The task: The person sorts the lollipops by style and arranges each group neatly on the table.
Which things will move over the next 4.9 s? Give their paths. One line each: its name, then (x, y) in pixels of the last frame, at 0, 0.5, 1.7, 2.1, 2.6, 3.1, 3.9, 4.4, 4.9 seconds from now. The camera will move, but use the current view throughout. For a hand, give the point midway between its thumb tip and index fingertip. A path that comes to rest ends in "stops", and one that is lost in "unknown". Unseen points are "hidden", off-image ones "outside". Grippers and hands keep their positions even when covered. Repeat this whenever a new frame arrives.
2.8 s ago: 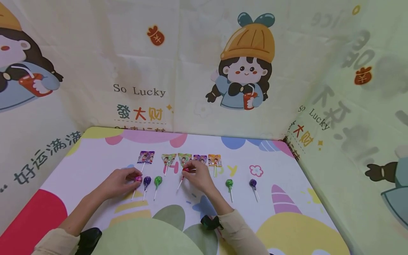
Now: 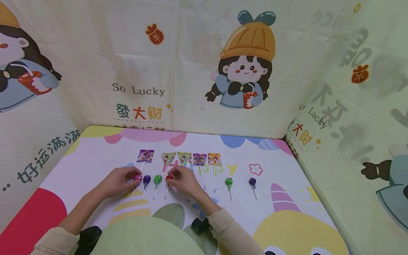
right hand: (166, 180) (171, 180) (191, 181) (197, 181) (207, 179) (214, 178) (226, 177) (227, 180) (226, 182)

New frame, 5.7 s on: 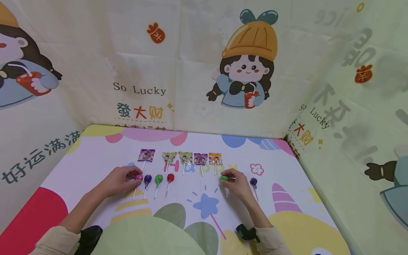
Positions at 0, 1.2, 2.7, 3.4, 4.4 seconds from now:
green round lollipop: (224, 179) (204, 176) (182, 177) (181, 178) (181, 181)
right hand: (221, 180) (201, 177) (177, 178) (176, 179) (189, 178)

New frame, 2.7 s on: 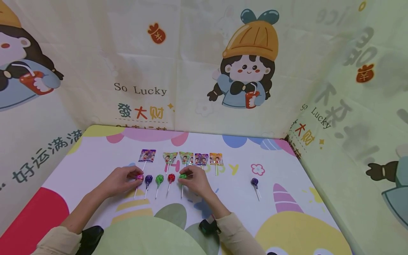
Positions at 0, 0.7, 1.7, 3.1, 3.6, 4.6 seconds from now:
right hand: (178, 178) (177, 179) (190, 179) (220, 177) (231, 177) (250, 177)

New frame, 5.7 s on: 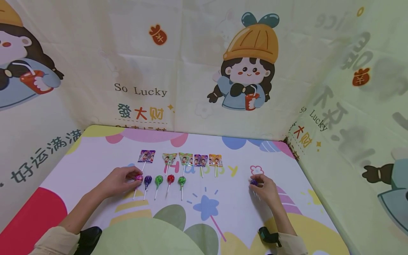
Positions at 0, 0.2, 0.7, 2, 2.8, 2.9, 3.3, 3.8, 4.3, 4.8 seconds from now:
purple round lollipop: (254, 183) (254, 183) (252, 182) (237, 178) (222, 178) (219, 178) (211, 178) (201, 179) (194, 179) (191, 181)
right hand: (252, 184) (252, 184) (250, 183) (234, 180) (218, 179) (216, 179) (208, 179) (196, 180) (188, 180) (186, 182)

